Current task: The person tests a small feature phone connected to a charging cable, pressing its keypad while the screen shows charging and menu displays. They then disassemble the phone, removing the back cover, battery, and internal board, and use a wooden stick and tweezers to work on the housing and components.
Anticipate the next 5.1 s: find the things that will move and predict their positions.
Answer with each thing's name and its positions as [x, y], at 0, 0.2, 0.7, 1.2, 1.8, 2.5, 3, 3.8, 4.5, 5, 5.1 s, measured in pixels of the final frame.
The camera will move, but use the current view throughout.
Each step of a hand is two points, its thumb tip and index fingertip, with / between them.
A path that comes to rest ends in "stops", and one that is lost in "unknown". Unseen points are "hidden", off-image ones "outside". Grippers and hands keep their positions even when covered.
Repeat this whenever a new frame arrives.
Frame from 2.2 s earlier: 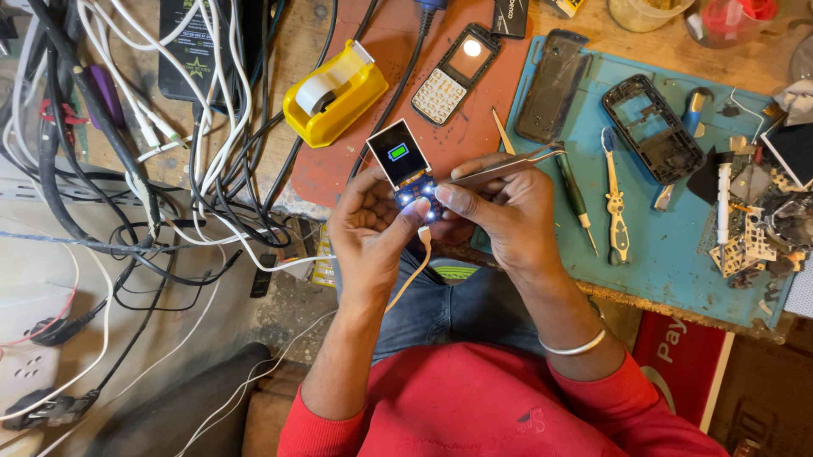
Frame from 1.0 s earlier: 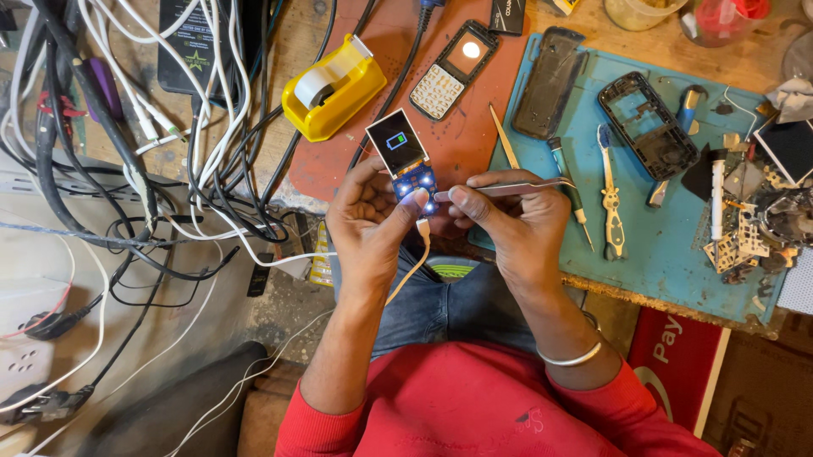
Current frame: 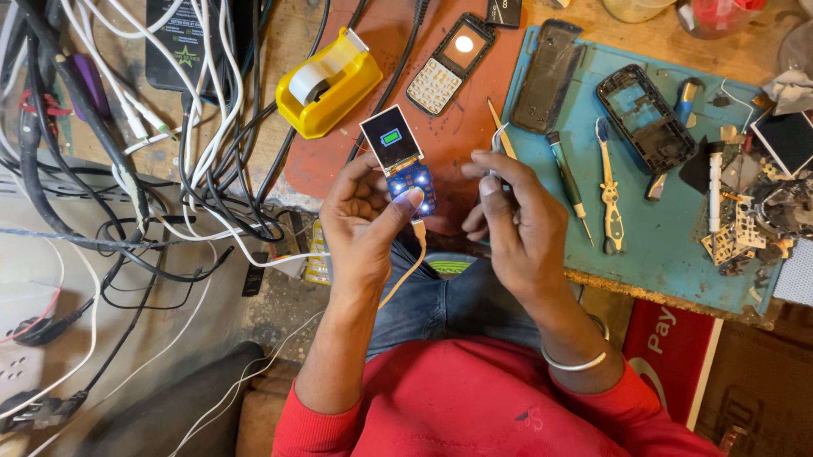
phone circuit board with screen: [401, 163] [399, 161] [388, 154] [383, 147] [384, 142] [381, 139] [388, 145] [398, 159] stops
charging cable with orange-tinted end: [422, 239] [421, 239] [411, 233] [405, 228] [406, 225] [405, 225] [411, 229] [416, 238] stops
curved-tip metal tweezers: [495, 159] [453, 192] [429, 121] stops
straight metal tweezers: [504, 137] [504, 137] [499, 143] [545, 138] hidden hidden hidden hidden hidden hidden hidden
left hand: [417, 196]/[390, 156] [416, 196]/[389, 155] [403, 186]/[378, 151] [399, 179]/[373, 141] [400, 179]/[370, 136] [401, 180]/[368, 132] [409, 184]/[373, 139] [415, 195]/[386, 153] stops
right hand: [490, 183]/[483, 146] [493, 193]/[482, 152] [501, 170]/[517, 162] [541, 166]/[531, 151] [442, 178]/[434, 148] [418, 164]/[415, 156] [423, 166]/[418, 163] [432, 180]/[427, 182] stops

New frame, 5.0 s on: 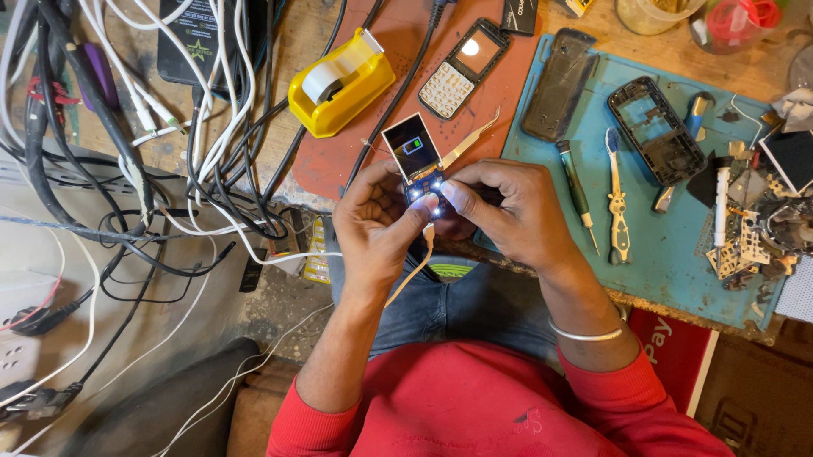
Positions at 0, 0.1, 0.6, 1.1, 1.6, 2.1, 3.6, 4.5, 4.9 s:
right hand: [450, 189]/[444, 192] [450, 189]/[444, 192] [447, 190]/[441, 196] [443, 187]/[437, 196] [440, 189]/[434, 197] stops

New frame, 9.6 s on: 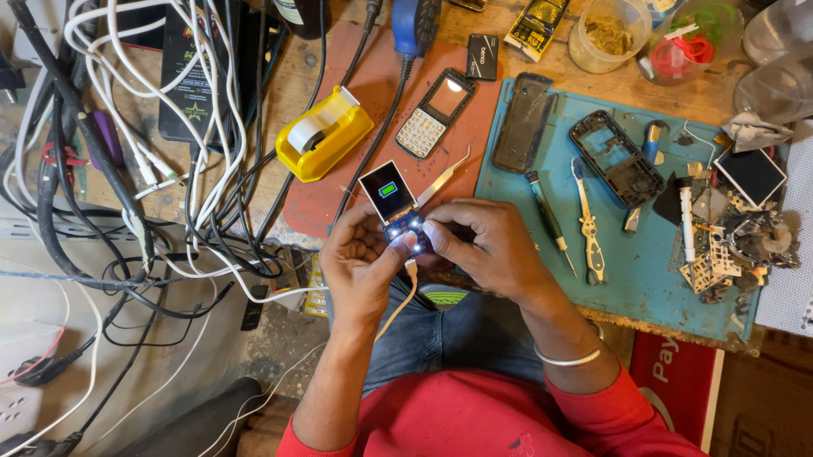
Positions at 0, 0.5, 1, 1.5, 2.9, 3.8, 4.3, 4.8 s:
phone circuit board with screen: [398, 211] [398, 211] [395, 211] [382, 206] stops
white keypad dome sheet: hidden hidden hidden hidden hidden [713, 234] [625, 220] [669, 307]
left hand: [410, 239]/[386, 205] [410, 240]/[388, 206] [407, 242]/[386, 207] [396, 235]/[374, 201] stops
right hand: [427, 228]/[426, 233] [428, 228]/[422, 233] [430, 227]/[428, 226] [512, 216]/[518, 196] unknown

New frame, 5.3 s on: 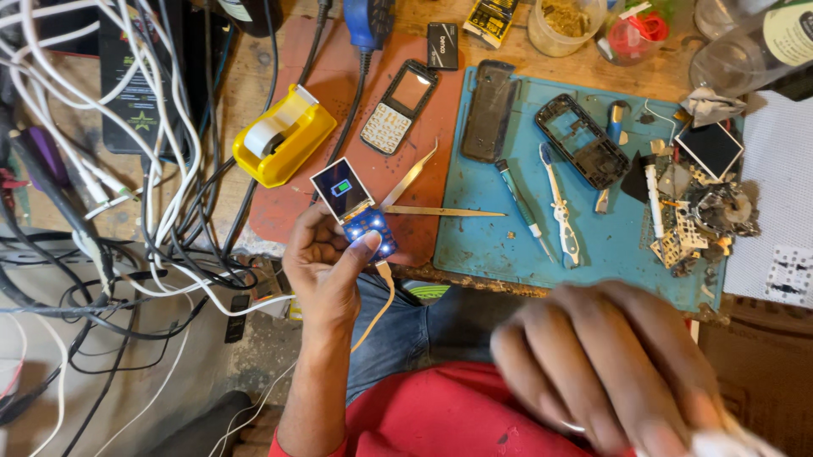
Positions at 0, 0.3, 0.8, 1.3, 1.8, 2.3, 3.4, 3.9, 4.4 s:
charging cable with orange-tinted end: [387, 277] [383, 281] [383, 281] [381, 282] [377, 282] [378, 287] stops
white keypad dome sheet: [730, 446] [496, 157] [475, 176] [483, 222] [406, 235] [374, 242] [367, 255] stops
left hand: [373, 237]/[347, 205] [368, 239]/[344, 208] [369, 239]/[343, 206] [368, 240]/[340, 205] [364, 241]/[335, 206] [351, 240]/[332, 206] stops
right hand: [655, 331]/[633, 350] [587, 215]/[523, 191] [571, 212]/[504, 198] [515, 227]/[501, 214] [423, 247]/[423, 238] [394, 261]/[392, 241] [377, 268]/[387, 255] [374, 267]/[392, 260] [373, 272]/[387, 263]

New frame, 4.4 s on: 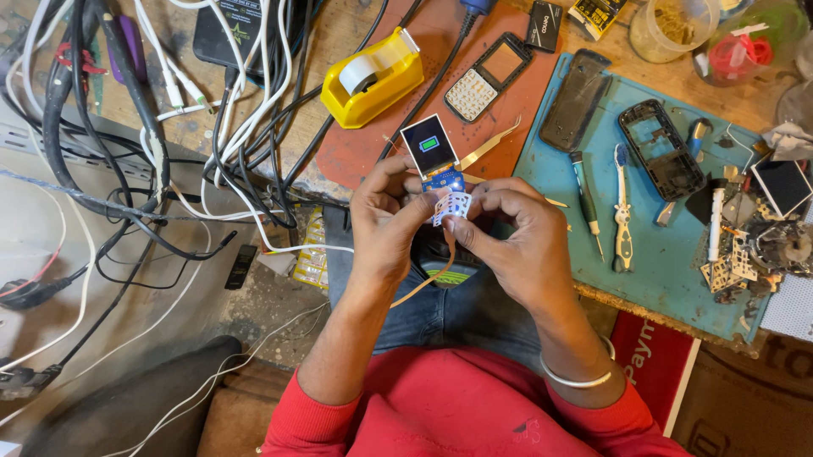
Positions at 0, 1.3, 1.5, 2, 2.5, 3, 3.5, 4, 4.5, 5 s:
phone circuit board with screen: [437, 168] [436, 170] [436, 168] [436, 171] [444, 181] [447, 181] [444, 179] [449, 175] [451, 176] [458, 156]
charging cable with orange-tinted end: [451, 245] [450, 246] [450, 246] [449, 247] [453, 247] [453, 248] [451, 249] [457, 247] [459, 246] [463, 227]
white keypad dome sheet: [451, 206] [453, 207] [453, 205] [455, 206] [457, 216] [453, 205] [450, 204] [456, 205] [457, 206] [463, 186]
left hand: [435, 195]/[425, 162] [436, 198]/[424, 166] [435, 199]/[423, 165] [440, 201]/[426, 169] [445, 212]/[435, 174] [448, 217]/[437, 171] [444, 209]/[434, 171] [452, 206]/[440, 167] [452, 207]/[442, 171] [458, 185]/[447, 146]
right hand: [454, 224]/[469, 217] [452, 223]/[458, 209] [453, 223]/[460, 210] [452, 218]/[474, 183] [460, 220]/[461, 210] [459, 219]/[457, 208] [458, 217]/[456, 207] [479, 206]/[467, 195] [475, 200]/[472, 197] [480, 179]/[480, 177]

